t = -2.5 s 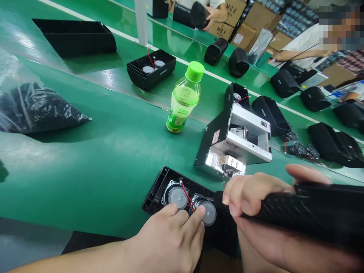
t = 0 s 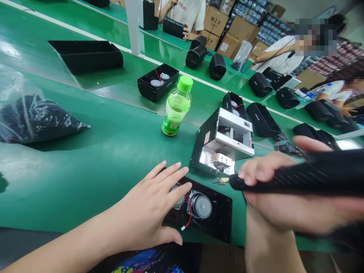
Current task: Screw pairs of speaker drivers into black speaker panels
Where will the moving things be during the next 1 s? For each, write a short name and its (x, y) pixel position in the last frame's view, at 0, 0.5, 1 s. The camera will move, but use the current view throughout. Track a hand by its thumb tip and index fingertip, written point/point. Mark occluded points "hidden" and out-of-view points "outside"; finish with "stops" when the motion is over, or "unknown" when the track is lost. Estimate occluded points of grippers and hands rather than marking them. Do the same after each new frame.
left hand: (184, 241)/(191, 188) (179, 223)/(185, 187) (180, 222)/(185, 185)

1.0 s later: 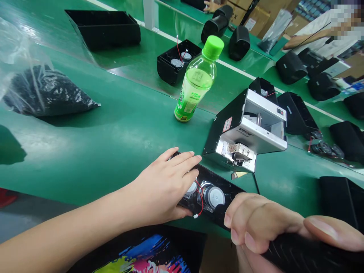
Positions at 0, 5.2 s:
left hand: (189, 211)/(197, 174) (178, 189)/(188, 182)

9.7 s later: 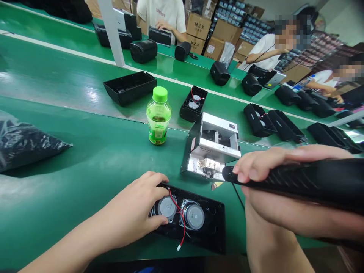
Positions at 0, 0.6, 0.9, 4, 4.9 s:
black electric screwdriver: hidden hidden hidden (184, 173) (178, 167)
left hand: (163, 217)/(170, 202) (164, 217)/(170, 203) (163, 218)/(168, 204) (166, 247)/(162, 175) (166, 248)/(161, 175)

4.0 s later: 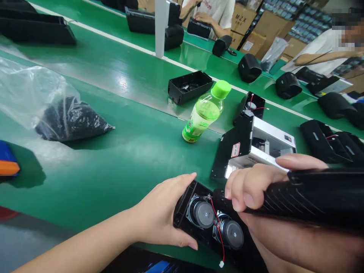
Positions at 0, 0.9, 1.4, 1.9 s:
black electric screwdriver: (299, 197) (272, 183) (272, 170) (281, 191)

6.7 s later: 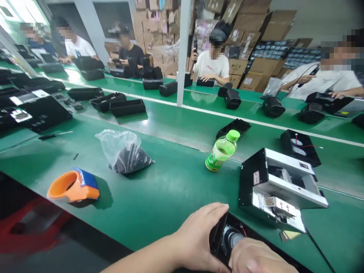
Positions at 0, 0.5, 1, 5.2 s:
black panel with two speaker drivers: (247, 246) (239, 234) (253, 261) (208, 123)
empty black speaker panel: (234, 128) (234, 128) (234, 128) (255, 138)
left hand: outside/(227, 207) (225, 272)/(223, 206) outside/(222, 204) (270, 142)/(265, 135)

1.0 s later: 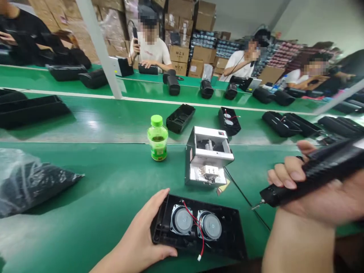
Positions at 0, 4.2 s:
black panel with two speaker drivers: (198, 226) (145, 112)
empty black speaker panel: (180, 118) (196, 119)
left hand: (175, 253)/(166, 191) (205, 120)/(201, 115)

